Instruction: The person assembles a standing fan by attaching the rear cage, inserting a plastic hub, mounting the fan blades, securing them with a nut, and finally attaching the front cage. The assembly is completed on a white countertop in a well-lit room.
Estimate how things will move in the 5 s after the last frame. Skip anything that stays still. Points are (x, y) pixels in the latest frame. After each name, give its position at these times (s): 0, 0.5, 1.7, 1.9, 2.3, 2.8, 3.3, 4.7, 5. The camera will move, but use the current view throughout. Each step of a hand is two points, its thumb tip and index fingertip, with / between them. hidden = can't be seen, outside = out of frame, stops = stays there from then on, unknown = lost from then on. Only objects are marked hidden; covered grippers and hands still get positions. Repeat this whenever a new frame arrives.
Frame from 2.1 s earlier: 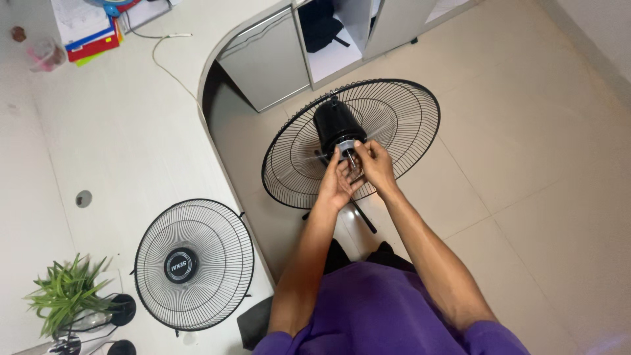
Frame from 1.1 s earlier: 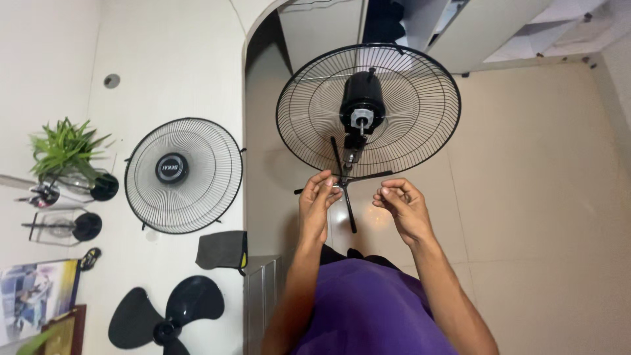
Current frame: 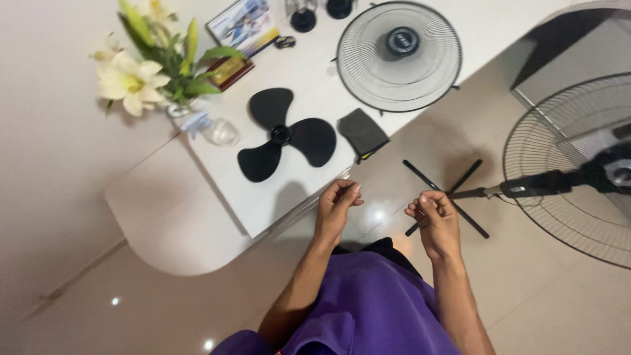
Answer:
black three-blade fan propeller: (280, 134) (280, 134) (279, 155) (277, 157) (273, 158) (315, 144) (360, 138) (431, 213) (448, 229)
left hand: (357, 187)/(358, 189) (251, 214)/(255, 230) (288, 149)/(292, 155) (283, 152)/(286, 156) (280, 159)/(283, 160) (325, 149)/(319, 147) (368, 144)/(367, 137) (384, 213)/(389, 183) (335, 156)/(323, 156)
right hand: (423, 198)/(422, 198) (331, 220)/(328, 222) (319, 140)/(324, 127) (322, 137)/(322, 135) (328, 144)/(325, 143) (383, 166)/(379, 164) (400, 184)/(398, 181) (466, 221)/(446, 197) (483, 229)/(461, 207)

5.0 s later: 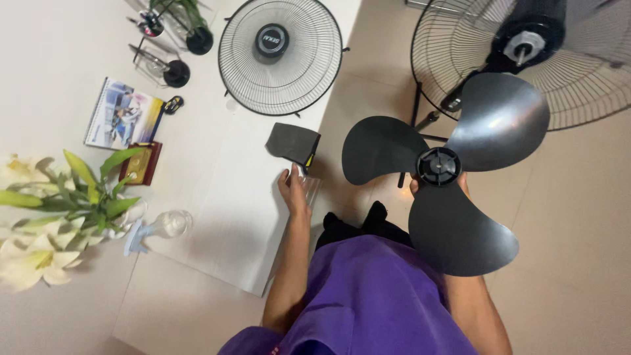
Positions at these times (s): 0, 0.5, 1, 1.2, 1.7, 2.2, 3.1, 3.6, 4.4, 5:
black three-blade fan propeller: (438, 166) (412, 151) (415, 150) (420, 143) (451, 133) (449, 133) (424, 145) (412, 160) (423, 153) (416, 140)
grey cleaning cloth: (293, 144) (286, 119) (288, 127) (292, 107) (395, 78) (422, 74) (347, 42) (463, 76) (462, 86) (498, 94)
left hand: (295, 167)/(287, 170) (298, 123)/(271, 141) (295, 136)/(284, 132) (300, 127)/(289, 119) (377, 142)/(399, 96) (393, 129)/(408, 94) (326, 82)/(320, 61) (418, 132)/(459, 109) (413, 135)/(448, 116) (421, 126)/(423, 85)
right hand: (463, 159)/(432, 150) (440, 144)/(409, 143) (445, 142)/(405, 132) (452, 137)/(414, 122) (489, 133)/(458, 121) (491, 128)/(455, 117) (460, 131)/(425, 128) (444, 141)/(413, 141) (453, 139)/(427, 133) (439, 135)/(422, 127)

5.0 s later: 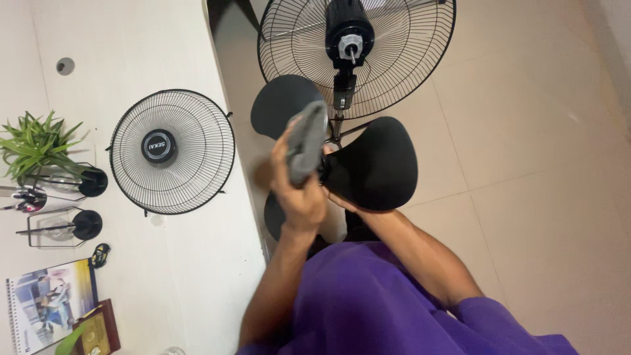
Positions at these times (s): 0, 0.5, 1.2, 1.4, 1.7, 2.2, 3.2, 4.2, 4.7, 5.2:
black three-blade fan propeller: (323, 166) (314, 155) (320, 137) (327, 132) (311, 154) (302, 160) (330, 153) (312, 151) (309, 161) (307, 164)
grey cleaning cloth: (307, 143) (367, 193) (333, 205) (281, 205) (285, 196) (288, 192) (247, 201) (305, 170) (259, 170) (286, 165)
left hand: (308, 164)/(287, 136) (363, 223)/(387, 197) (326, 221)/(328, 201) (253, 212)/(263, 197) (259, 178)/(274, 164) (274, 177)/(278, 162) (242, 197)/(235, 188) (323, 182)/(313, 161) (257, 180)/(242, 163) (288, 175)/(300, 158)
right hand: (336, 152)/(322, 153) (342, 150)/(326, 143) (340, 128)/(321, 125) (329, 129)/(325, 109) (297, 173)/(314, 123) (306, 188)/(324, 146) (340, 167)/(335, 153) (338, 145)/(329, 167) (334, 152)/(338, 176) (329, 160)/(332, 179)

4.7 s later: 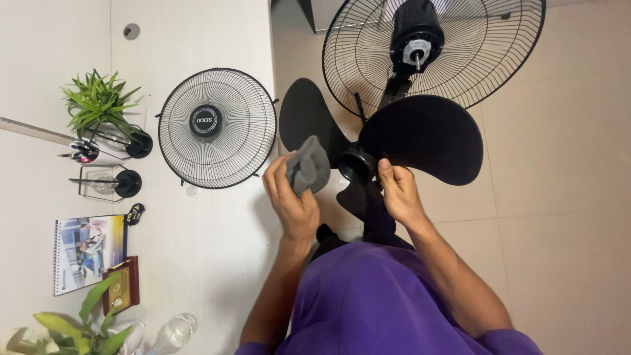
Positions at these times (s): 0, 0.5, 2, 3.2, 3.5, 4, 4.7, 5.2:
black three-blade fan propeller: (356, 166) (354, 169) (361, 183) (350, 180) (338, 178) (329, 186) (379, 164) (442, 138)
grey cleaning cloth: (309, 166) (336, 167) (309, 155) (257, 217) (252, 221) (262, 221) (246, 207) (246, 207)
left hand: (304, 175)/(294, 156) (335, 176)/(352, 162) (314, 180)/(324, 145) (238, 218)/(231, 213) (228, 227)/(234, 217) (244, 222)/(223, 227) (336, 209)/(335, 191) (387, 174)/(386, 164)
right hand: (384, 162)/(381, 186) (379, 169)/(375, 188) (387, 172)/(385, 197) (377, 168)/(369, 185) (361, 168)/(337, 171) (348, 175)/(327, 181) (409, 161)/(379, 159) (459, 174)/(442, 165)

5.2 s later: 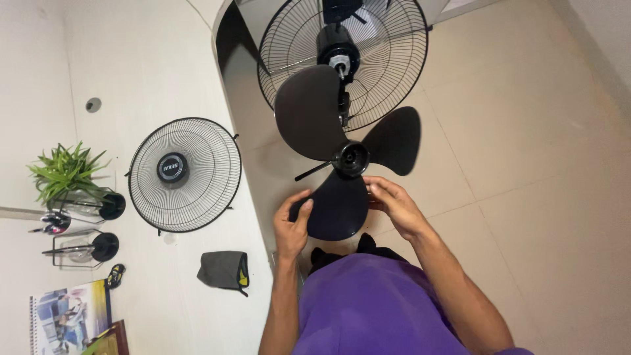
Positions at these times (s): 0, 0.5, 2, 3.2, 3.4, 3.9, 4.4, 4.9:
black three-blade fan propeller: (351, 158) (371, 140) (327, 91) (335, 84) (335, 83) (334, 84) (334, 86) (336, 81)
left hand: (310, 202)/(309, 192) (329, 179)/(332, 170) (274, 109)/(277, 101) (281, 86)/(283, 82) (281, 86)/(282, 81) (280, 87)/(282, 82) (273, 83)/(272, 77) (254, 63)/(251, 50)
right hand: (375, 186)/(361, 180) (376, 155)/(391, 130) (315, 105)/(343, 94) (320, 93)/(349, 81) (320, 93)/(350, 81) (320, 94)/(348, 81) (319, 94)/(348, 82) (321, 86)/(351, 78)

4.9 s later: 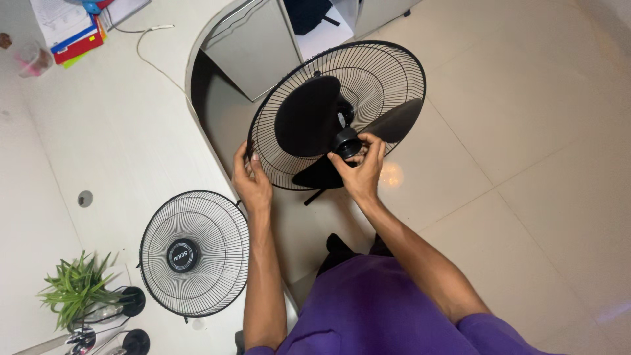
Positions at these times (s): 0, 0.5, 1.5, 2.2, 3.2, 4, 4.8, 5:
left hand: (255, 155)/(247, 141) (250, 156)/(246, 142) (255, 166)/(251, 152) (261, 167)/(255, 154) (302, 170)/(310, 183) (336, 149)/(320, 144) (333, 171)/(320, 163) (337, 179)/(322, 170)
right hand: (331, 153)/(360, 135) (327, 151)/(347, 128) (356, 129)/(346, 152) (348, 144)/(351, 149) (348, 142)/(350, 143) (366, 139)/(369, 129) (384, 148)/(381, 133) (386, 157)/(382, 141)

